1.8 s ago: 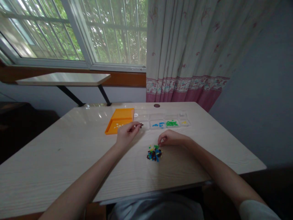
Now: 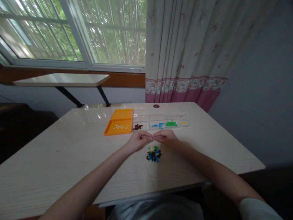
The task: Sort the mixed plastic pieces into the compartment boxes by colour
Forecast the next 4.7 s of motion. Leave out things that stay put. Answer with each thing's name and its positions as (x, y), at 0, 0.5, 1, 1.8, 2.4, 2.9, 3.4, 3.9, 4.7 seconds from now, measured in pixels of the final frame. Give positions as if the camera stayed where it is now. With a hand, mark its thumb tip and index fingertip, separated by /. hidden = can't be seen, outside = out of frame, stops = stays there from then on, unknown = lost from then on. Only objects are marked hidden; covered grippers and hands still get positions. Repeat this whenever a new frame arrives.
small green plastic piece: (153, 137) (152, 137) (158, 130) (166, 123) hidden hidden hidden hidden hidden
small green plastic piece: hidden hidden hidden hidden hidden hidden hidden (151, 138) (156, 133)
left hand: (153, 139)/(152, 139) (152, 137)/(152, 140) (149, 141)/(150, 142) (149, 146)/(151, 146) (148, 145)/(150, 147) (148, 146)/(150, 147) (149, 146)/(150, 147) (151, 139)/(151, 139) (150, 139)/(150, 140)
right hand: (154, 138)/(152, 137) (155, 138)/(153, 138) (159, 132)/(159, 131) (167, 124)/(166, 123) (176, 121)/(174, 121) (158, 140)/(156, 141) (157, 141)/(156, 142) (153, 141)/(152, 140) (158, 134)/(157, 133)

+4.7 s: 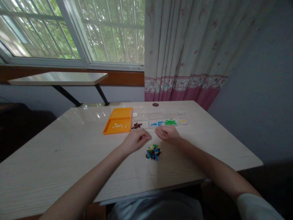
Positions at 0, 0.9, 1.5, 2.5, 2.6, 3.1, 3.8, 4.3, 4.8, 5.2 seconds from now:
small green plastic piece: (155, 131) (162, 126) (166, 122) hidden hidden hidden hidden hidden hidden hidden
small blue plastic piece: hidden hidden hidden hidden hidden (151, 137) (152, 137) (158, 128) (164, 123) (163, 122)
left hand: (150, 138)/(150, 139) (147, 140)/(148, 141) (149, 141)/(150, 143) (158, 162)/(160, 160) (158, 161)/(161, 160) (153, 139)/(150, 138) (154, 139)/(151, 139) (149, 145)/(149, 145) (148, 152)/(148, 152) (146, 150)/(148, 152)
right hand: (157, 132)/(156, 132) (163, 127)/(162, 126) (169, 123)/(167, 122) (169, 125)/(167, 125) (165, 129)/(163, 129) (156, 138)/(154, 136) (155, 138)/(153, 136) (161, 130)/(159, 128) (166, 124)/(164, 122) (166, 123)/(164, 121)

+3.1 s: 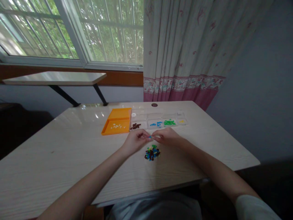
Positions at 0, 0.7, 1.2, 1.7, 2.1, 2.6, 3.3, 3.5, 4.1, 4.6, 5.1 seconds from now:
small blue plastic piece: (150, 137) (151, 138) (157, 129) (162, 123) (162, 123) hidden hidden hidden hidden hidden hidden
small brown plastic piece: hidden hidden hidden hidden hidden (149, 137) (149, 135) (150, 134) (150, 134) (138, 124) (138, 123)
left hand: (152, 139)/(149, 139) (152, 140)/(150, 140) (148, 145)/(148, 146) (147, 152)/(147, 152) (144, 151)/(146, 152) (147, 138)/(148, 140) (148, 135)/(149, 137) (149, 136)/(149, 136) (150, 136)/(150, 135) (138, 126)/(138, 125) (138, 125)/(138, 125)
right hand: (155, 138)/(152, 137) (154, 139)/(151, 137) (160, 130)/(157, 128) (164, 124)/(163, 122) (165, 124)/(163, 122) (163, 121)/(162, 119) (152, 136)/(150, 135) (153, 135)/(151, 134) (153, 136)/(152, 134) (157, 147)/(156, 145) (157, 146)/(156, 146)

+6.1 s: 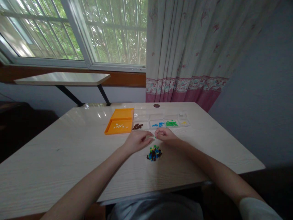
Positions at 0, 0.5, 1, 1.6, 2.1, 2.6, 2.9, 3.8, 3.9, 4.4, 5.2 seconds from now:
small green plastic piece: (153, 137) (152, 135) (152, 136) (153, 136) (153, 136) (164, 124) (164, 124) (164, 124) (166, 123) hidden hidden
left hand: (151, 139)/(151, 137) (151, 138)/(151, 136) (151, 138)/(151, 137) (151, 138)/(152, 136) (152, 138)/(151, 138) (153, 149)/(147, 150) (153, 156)/(148, 154) (153, 160)/(146, 154) (156, 168)/(150, 157) (162, 155)/(157, 154) (147, 143)/(142, 146)
right hand: (155, 136)/(156, 138) (154, 135)/(154, 137) (153, 136)/(153, 138) (153, 136)/(153, 137) (155, 138)/(153, 137) (164, 127)/(163, 126) (165, 127)/(164, 126) (167, 125)/(166, 125) (168, 125)/(166, 124) (173, 121)/(172, 121) (168, 128)/(168, 128)

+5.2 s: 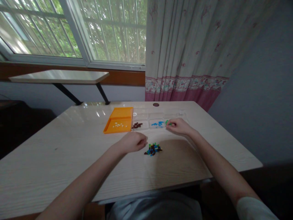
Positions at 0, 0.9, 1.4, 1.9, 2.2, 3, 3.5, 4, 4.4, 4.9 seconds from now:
small blue plastic piece: hidden hidden (154, 139) (152, 136) (152, 135) (163, 123) (162, 121) hidden hidden hidden
small green plastic piece: hidden hidden hidden hidden hidden hidden hidden (148, 141) (148, 141) (151, 135)
left hand: (146, 143)/(141, 145) (147, 142)/(143, 144) (152, 143)/(153, 139) (150, 138)/(150, 136) (150, 137)/(150, 136) (149, 143)/(148, 144) (148, 141)/(148, 143) (147, 142)/(149, 142) (148, 142)/(148, 143) (151, 137)/(150, 138)
right hand: (167, 127)/(167, 127) (158, 151)/(157, 150) (154, 142)/(156, 141) (154, 138)/(153, 135) (155, 137)/(153, 134) (165, 125)/(164, 122) (164, 124)/(163, 120) (164, 124)/(163, 121) (157, 134)/(156, 133) (153, 138)/(152, 135)

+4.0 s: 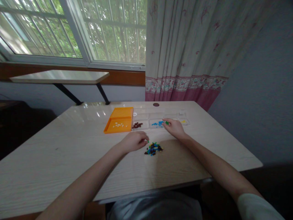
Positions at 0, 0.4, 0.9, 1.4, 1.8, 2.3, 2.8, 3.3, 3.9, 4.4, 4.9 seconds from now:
small green plastic piece: (148, 141) (148, 141) (151, 135) (155, 128) (163, 122) (164, 122) (171, 117) hidden hidden hidden hidden
small yellow plastic piece: hidden hidden hidden hidden hidden hidden hidden (148, 142) (152, 136) (159, 127) (162, 127)
left hand: (147, 142)/(149, 141) (148, 141)/(148, 142) (151, 137)/(150, 138) (149, 139)/(149, 139) (149, 144)/(149, 144) (149, 144)/(148, 144) (146, 143)/(146, 143) (145, 142)/(147, 143) (150, 138)/(149, 138) (148, 138)/(150, 138) (148, 141)/(150, 142)
right hand: (164, 124)/(163, 121) (157, 133)/(156, 133) (153, 137)/(152, 135) (156, 131)/(156, 129) (164, 124)/(162, 121) (164, 124)/(163, 122) (173, 118)/(171, 116) (165, 125)/(163, 124) (154, 138)/(153, 136) (161, 128)/(159, 128) (163, 127)/(161, 126)

